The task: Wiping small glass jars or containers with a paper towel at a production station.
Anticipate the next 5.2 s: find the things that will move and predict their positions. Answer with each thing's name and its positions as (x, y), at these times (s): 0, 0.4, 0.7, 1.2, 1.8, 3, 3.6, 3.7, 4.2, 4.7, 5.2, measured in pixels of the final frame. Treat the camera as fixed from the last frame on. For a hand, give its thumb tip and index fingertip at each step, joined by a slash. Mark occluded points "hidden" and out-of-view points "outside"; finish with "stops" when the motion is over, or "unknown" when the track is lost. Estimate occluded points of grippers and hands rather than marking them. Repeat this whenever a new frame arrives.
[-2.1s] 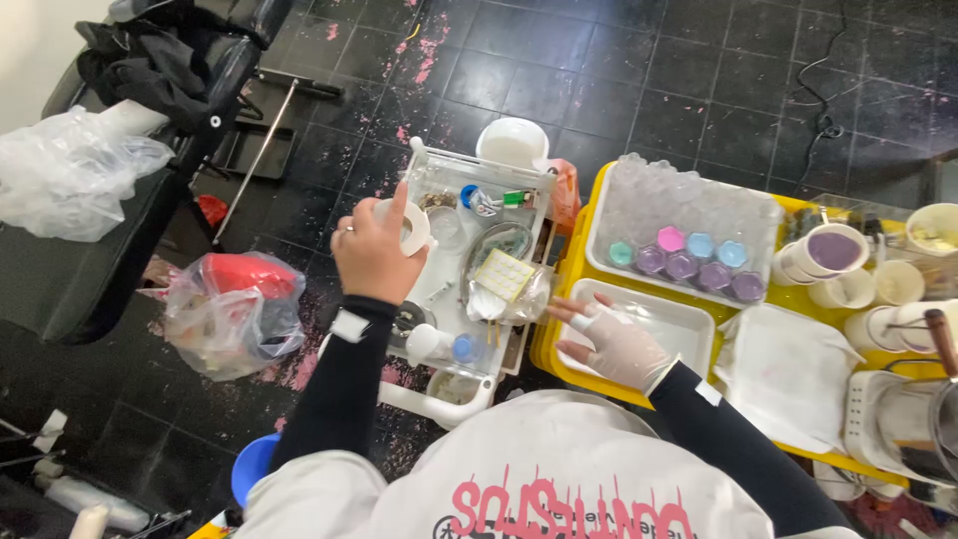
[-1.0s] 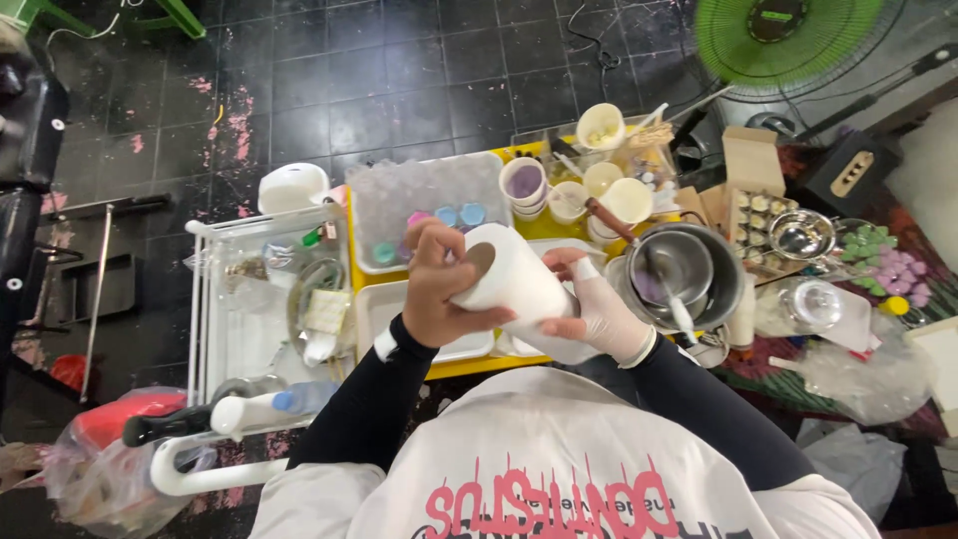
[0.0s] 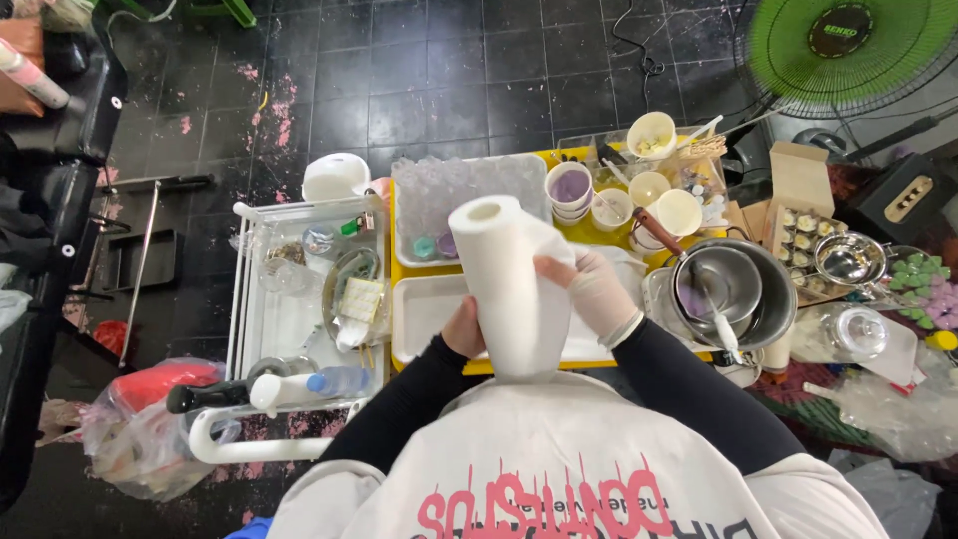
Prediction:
white paper towel roll: (506, 284) (467, 282) (435, 269) (432, 279) (445, 290) (473, 304) (467, 297) (464, 298) (458, 298) (465, 288) (453, 258)
white paper towel sheet: (551, 247) (527, 277) (521, 268) (537, 274) (513, 288) (525, 297) (518, 296) (519, 292) (537, 274) (511, 320) (504, 310)
left hand: (458, 295)/(511, 280) (427, 277)/(465, 278) (386, 259)/(455, 243) (417, 282)/(464, 248) (453, 290)/(453, 229) (488, 296)/(484, 234) (471, 292)/(486, 239) (465, 291)/(484, 243) (461, 280)/(468, 239) (480, 307)/(469, 258) (453, 264)/(464, 234)
right hand: (540, 263)/(531, 264) (553, 280)/(550, 270) (569, 270)/(566, 246) (560, 269)/(630, 192) (509, 247)/(531, 242) (519, 274)/(533, 264) (547, 239)/(521, 252) (559, 229)/(539, 266) (488, 343)/(508, 301) (493, 319)/(508, 326) (501, 321)/(502, 308)

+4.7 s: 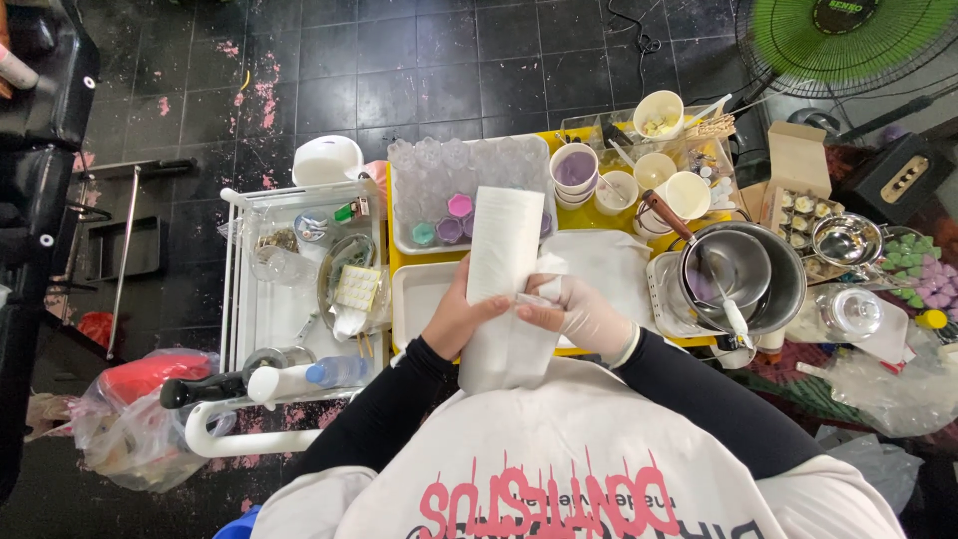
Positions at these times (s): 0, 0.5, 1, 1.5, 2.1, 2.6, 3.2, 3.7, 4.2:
white paper towel roll: (498, 284) (487, 253) (495, 254) (411, 247) (331, 336) (144, 360) (206, 314) (213, 322) (230, 320)
white paper towel sheet: (539, 314) (532, 305) (545, 328) (548, 336) (449, 359) (410, 355) (420, 343) (428, 333) (428, 306)
left hand: (505, 302)/(489, 250) (477, 259)/(484, 226) (495, 271)/(484, 214) (396, 262)/(441, 232) (268, 388)/(174, 315) (144, 400)/(24, 356) (222, 322)/(159, 302) (222, 323)/(145, 312) (340, 306)/(327, 275)
right hand: (521, 314)/(535, 321) (530, 316)/(529, 303) (531, 342)/(531, 334) (563, 320)/(539, 317) (425, 389)/(390, 313) (387, 353)/(373, 275) (415, 316)/(417, 281) (424, 313)/(442, 293) (429, 296)/(443, 285)

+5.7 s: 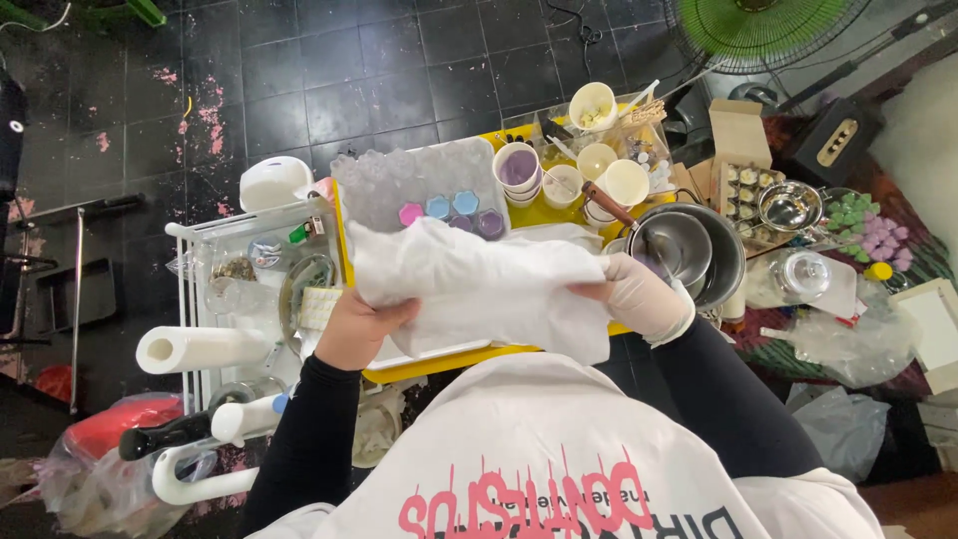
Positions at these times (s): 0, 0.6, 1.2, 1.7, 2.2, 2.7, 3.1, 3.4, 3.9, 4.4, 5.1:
white paper towel sheet: (479, 287) (457, 291) (476, 317) (475, 321) (472, 318) (479, 314) (481, 334) (511, 271) (516, 284) (504, 297) (489, 326)
left hand: (410, 314)/(410, 285) (400, 279)/(432, 282) (484, 295)/(504, 298) (475, 302)/(502, 298) (471, 299)/(501, 294) (472, 288)/(498, 287) (469, 304)/(507, 320) (429, 203)/(456, 190) (489, 303)/(489, 253) (482, 316)/(480, 273) (435, 304)/(446, 313)
right hand: (572, 291)/(557, 281) (790, 262)/(797, 244) (648, 304)/(649, 308) (650, 305)/(646, 311) (663, 304)/(644, 315) (719, 301)/(712, 302) (516, 333)/(503, 269) (511, 278)/(511, 271) (533, 260)/(520, 260) (540, 308)/(526, 282) (510, 323)/(489, 309)

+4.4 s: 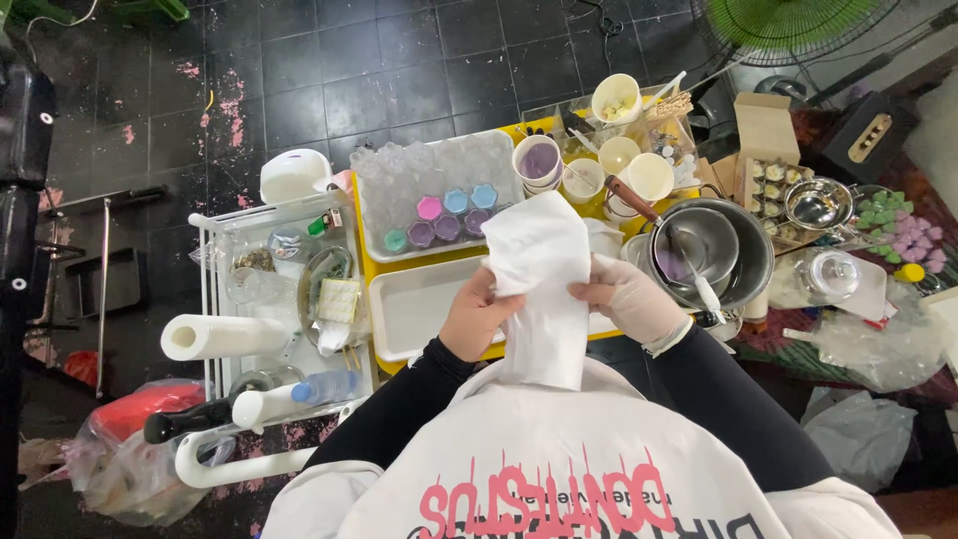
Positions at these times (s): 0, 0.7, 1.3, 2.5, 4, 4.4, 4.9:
white paper towel sheet: (542, 284) (528, 312) (553, 302) (516, 280) (505, 310) (538, 293) (506, 322)
small clear glass jar: hidden hidden (366, 164) (510, 307) (498, 321) (498, 309) (475, 322)
left hand: (521, 302)/(518, 260) (475, 289)/(487, 297) (376, 175)/(347, 143) (519, 325)/(496, 289) (503, 330)/(520, 300) (483, 333)/(480, 289) (481, 338)/(467, 307)
right hand: (578, 296)/(562, 271) (547, 310)/(525, 297) (572, 297)/(561, 281) (539, 288)/(490, 275) (524, 346)/(504, 327) (542, 313)/(527, 291) (506, 317)/(496, 303)

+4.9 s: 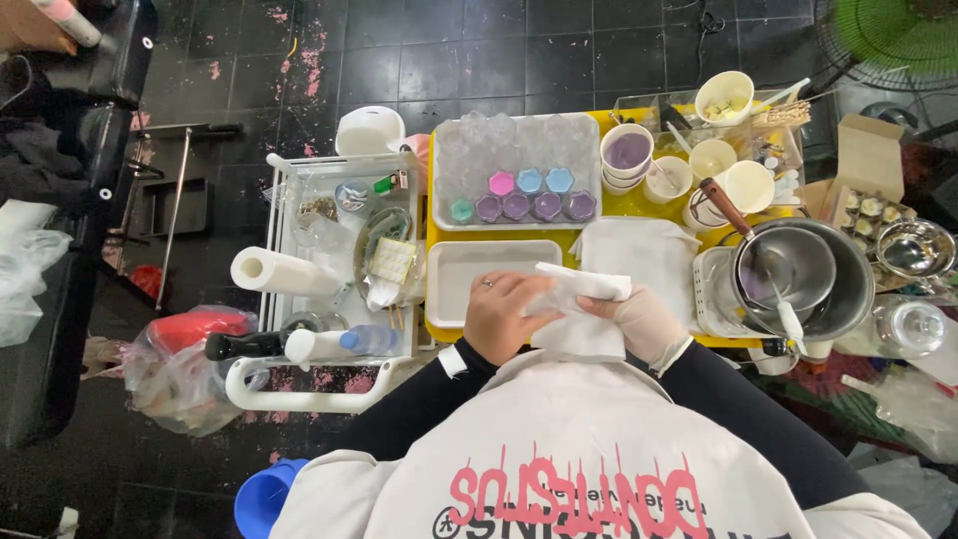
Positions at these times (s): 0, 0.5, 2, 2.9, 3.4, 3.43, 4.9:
white paper towel sheet: (581, 307) (582, 291) (619, 286) (596, 227) (621, 252) (624, 253) (614, 258)
small clear glass jar: (539, 302) (430, 256) (445, 251) stops
small clear glass jar: hidden hidden (469, 118) (549, 227) (595, 278) (601, 276) (568, 263)
left hand: (557, 318)/(552, 284) (454, 267)/(426, 242) (472, 139)/(461, 98) (559, 247)/(540, 215) (618, 301)/(617, 253) (618, 303)/(620, 255) (573, 291)/(568, 241)
right hand: (583, 302)/(573, 286) (589, 295)/(584, 283) (640, 281)/(633, 270) (599, 242)/(594, 207) (677, 223)/(604, 225) (680, 225)/(605, 227) (619, 271)/(614, 248)

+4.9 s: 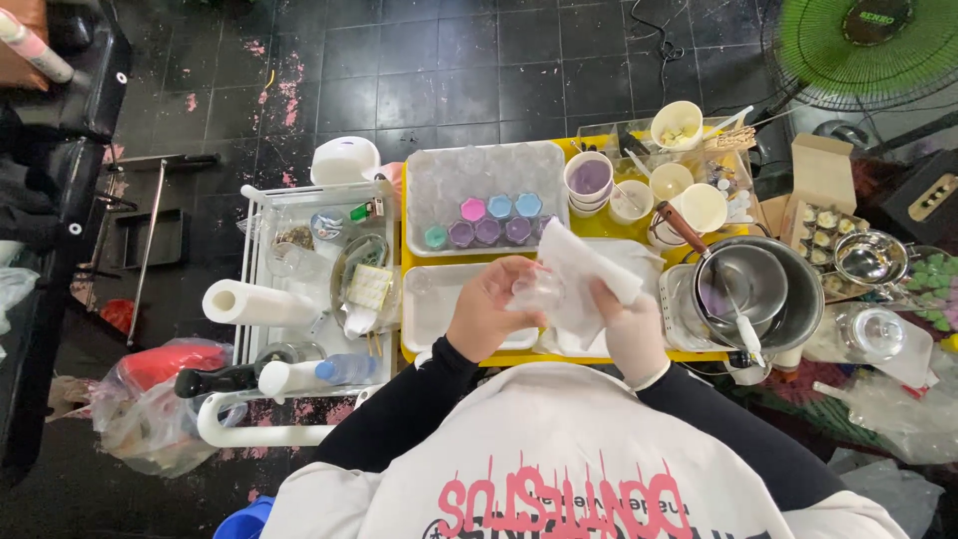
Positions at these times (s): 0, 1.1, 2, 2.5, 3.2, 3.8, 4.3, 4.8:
white paper towel sheet: (584, 281) (567, 313) (577, 306) (588, 306) (576, 305) (591, 269) (561, 259) (562, 289)
small clear glass jar: (534, 290) (438, 270) (450, 270) stops
small clear glass jar: hidden hidden hidden hidden hidden (519, 204) (535, 278) (560, 308)
left hand: (541, 317)/(535, 269) (459, 286)/(434, 260) (432, 291)/(395, 256) (436, 292)/(376, 238) (487, 177)/(474, 138) (521, 208)/(511, 171) (562, 301)/(534, 238) (574, 337)/(501, 257)
right hand: (589, 294)/(583, 272) (594, 301)/(577, 302) (605, 293)/(590, 290) (617, 293)/(602, 289) (604, 293)/(589, 296) (611, 272)/(599, 275) (560, 297)/(552, 256) (603, 277)/(539, 276)

